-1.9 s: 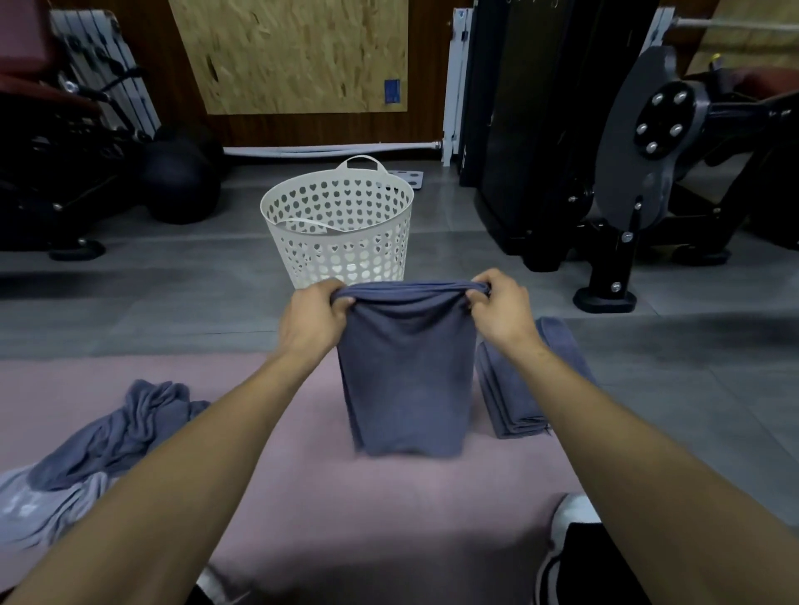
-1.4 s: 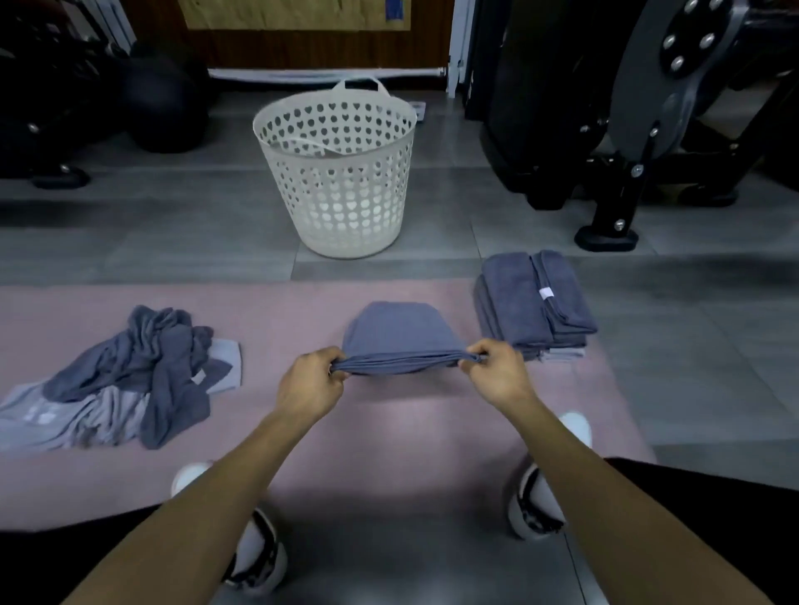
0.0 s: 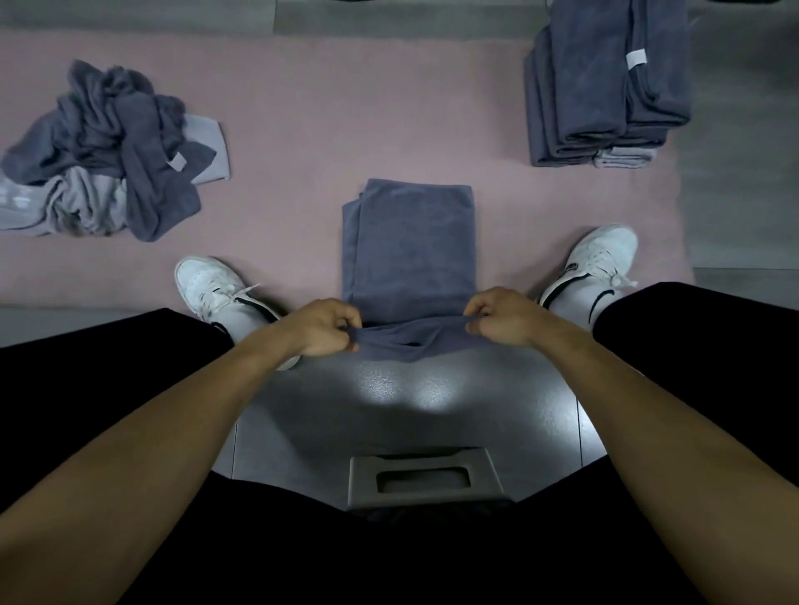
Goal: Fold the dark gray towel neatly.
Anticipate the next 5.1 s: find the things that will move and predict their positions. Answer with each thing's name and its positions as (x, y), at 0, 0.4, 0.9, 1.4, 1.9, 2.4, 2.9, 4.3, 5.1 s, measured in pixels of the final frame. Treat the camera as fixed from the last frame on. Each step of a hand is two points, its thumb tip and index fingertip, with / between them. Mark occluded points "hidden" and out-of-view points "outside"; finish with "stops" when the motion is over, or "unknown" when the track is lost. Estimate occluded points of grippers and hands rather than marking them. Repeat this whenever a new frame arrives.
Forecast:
dark gray towel: (412, 272) (411, 239) (411, 237) (413, 231) (411, 233) (413, 236) (412, 236) (418, 252) (417, 255)
left hand: (353, 347)/(356, 342) (357, 219)/(357, 217) (359, 188)/(359, 200) (405, 228)/(395, 197) (395, 230)/(379, 199) (395, 292)/(395, 258) (363, 286)/(387, 243) (408, 261)/(404, 233) (399, 247)/(407, 215)
right hand: (468, 327)/(463, 324) (464, 207)/(471, 217) (462, 184)/(472, 196) (432, 224)/(438, 196) (430, 230)/(445, 199) (446, 280)/(447, 254) (463, 306)/(459, 260) (460, 227)/(469, 216) (434, 242)/(436, 224)

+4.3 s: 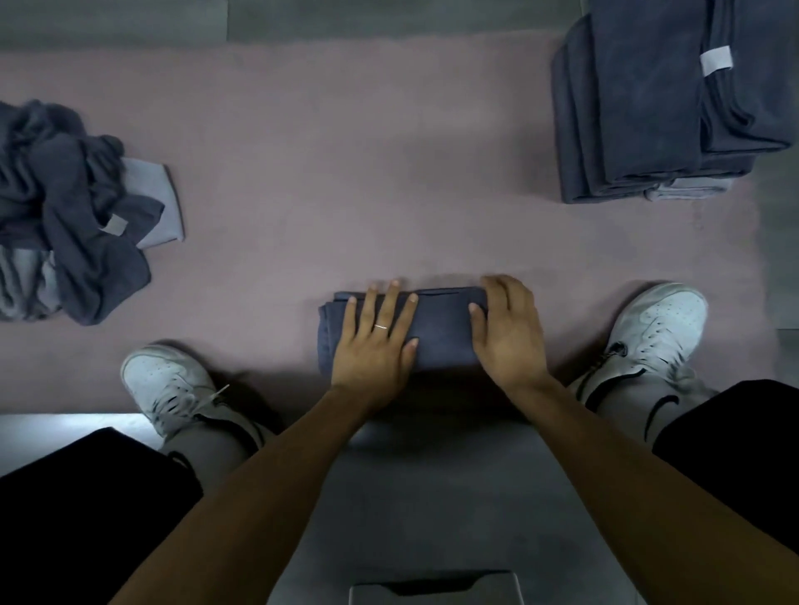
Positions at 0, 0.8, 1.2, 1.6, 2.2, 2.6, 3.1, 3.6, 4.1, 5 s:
dark gray towel: (422, 331) (420, 333) (424, 335) (428, 339) (459, 323) (611, 241) outside (742, 34) (771, 42) (788, 27)
left hand: (409, 342)/(403, 302) (396, 328)/(405, 280) (401, 345)/(404, 295) (400, 345)/(407, 294) (422, 347)/(437, 300) (551, 254)/(588, 193) (694, 69)/outside (658, 102)/(684, 12) outside (734, 36)/outside
right hand: (476, 302)/(486, 282) (441, 317)/(444, 286) (449, 328)/(448, 299) (453, 337)/(453, 308) (492, 346)/(488, 293) (655, 289)/(667, 191) outside (717, 81)/(763, 41) outside (796, 74)/outside

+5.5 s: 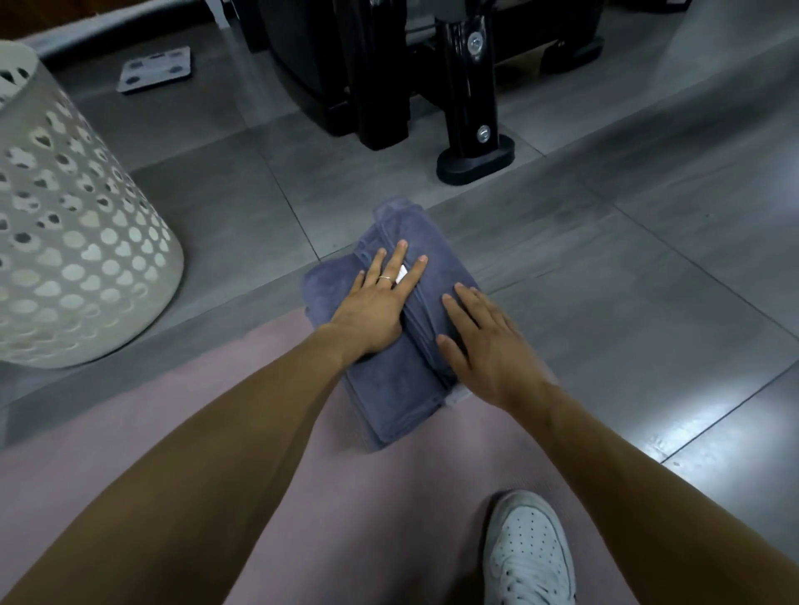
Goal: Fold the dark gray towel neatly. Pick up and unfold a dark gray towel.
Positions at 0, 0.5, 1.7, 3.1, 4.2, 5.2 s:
dark gray towel: (427, 287) (416, 299) stops
dark gray towel: outside outside outside outside (165, 581) (166, 576)
left hand: (385, 311)/(419, 254) (232, 382)/(269, 363) outside unknown
right hand: (440, 335)/(450, 301) (392, 348)/(356, 344) outside unknown

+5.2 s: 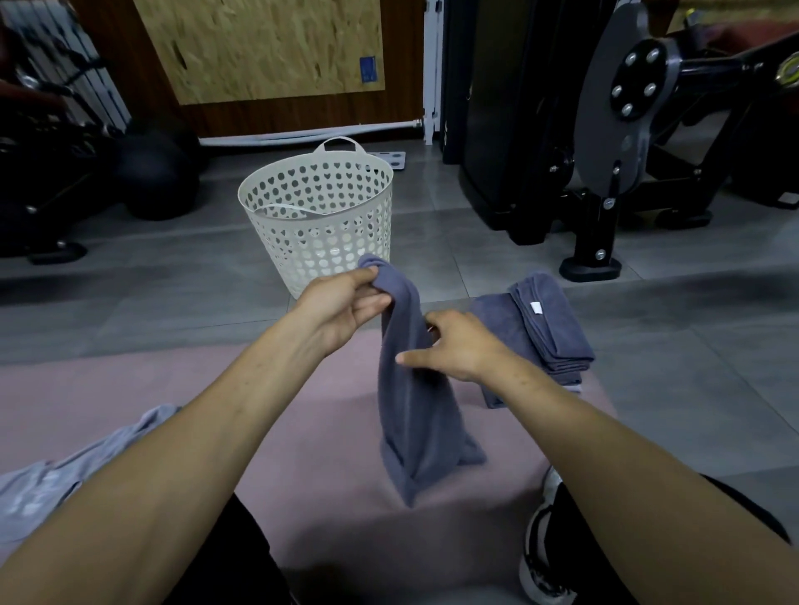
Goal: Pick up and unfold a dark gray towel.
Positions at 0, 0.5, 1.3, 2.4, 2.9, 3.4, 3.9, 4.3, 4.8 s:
dark gray towel: (415, 387) (407, 372) (369, 362) (342, 406) (339, 391) (320, 378) (317, 383) (340, 386) (334, 377)
left hand: (377, 274)/(382, 275) (385, 296)/(385, 298) (347, 291)/(339, 278) (350, 336)/(340, 314) (301, 300)/(312, 292) (264, 287)/(269, 281) (273, 287)/(279, 282) (317, 309)/(313, 304) (279, 285)/(286, 290)
right hand: (398, 355)/(422, 346) (403, 287)/(411, 302) (385, 287)/(393, 298) (359, 306)/(362, 307) (336, 332)/(352, 324) (358, 332)/(348, 343) (309, 366)/(334, 352) (349, 317)/(357, 327) (404, 301)/(398, 313)

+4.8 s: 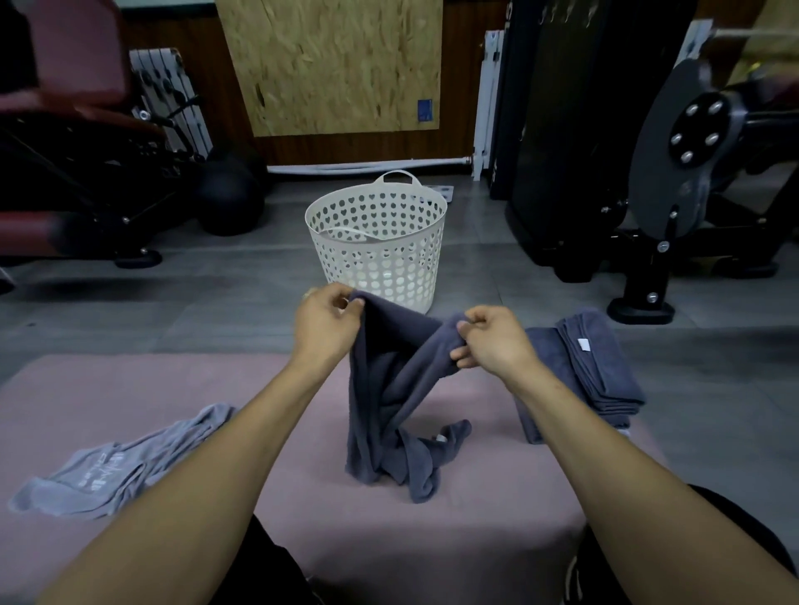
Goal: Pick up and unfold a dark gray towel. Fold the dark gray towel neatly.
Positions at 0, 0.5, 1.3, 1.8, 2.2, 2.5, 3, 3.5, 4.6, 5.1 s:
dark gray towel: (393, 387) (422, 334) (445, 124) (431, 143) (408, 91) (418, 168) (438, 398) (428, 483) (425, 476) (429, 474)
left hand: (354, 298)/(360, 303) (310, 158)/(311, 161) outside outside outside outside (319, 121)/(323, 128) (369, 410)/(371, 413) (362, 410)/(363, 408) (364, 404)/(361, 408)
right hand: (464, 322)/(460, 332) (528, 152)/(523, 158) unknown

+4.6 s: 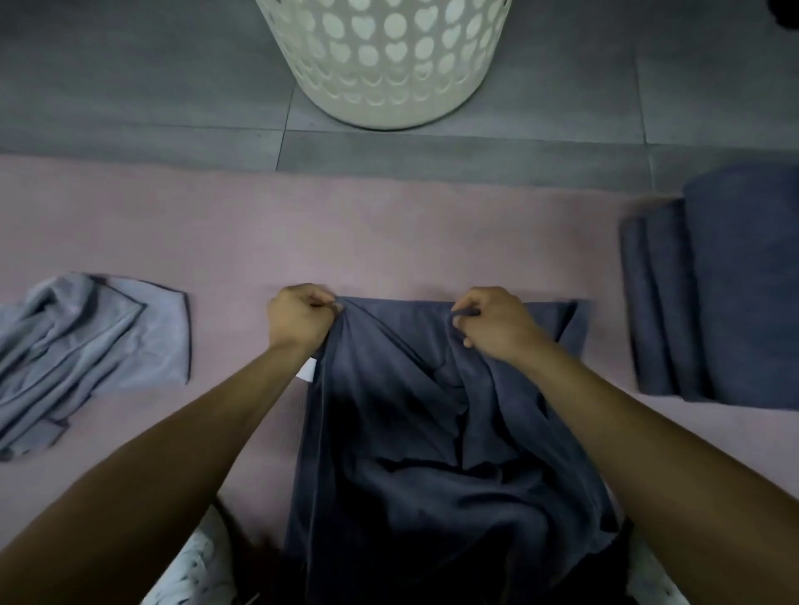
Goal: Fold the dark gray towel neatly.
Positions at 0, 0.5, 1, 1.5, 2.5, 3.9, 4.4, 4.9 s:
dark gray towel: (443, 449) (450, 446) (494, 452) (491, 453) (494, 455) hidden hidden hidden
left hand: (335, 305)/(337, 305) (339, 300)/(333, 304) (484, 318)/(479, 323) (480, 319)/(479, 326) (489, 320)/(490, 323) unknown
right hand: (462, 315)/(453, 319) (503, 321)/(494, 331) (573, 317)/(595, 308) (593, 322)/(590, 316) (614, 311)/(616, 301) unknown

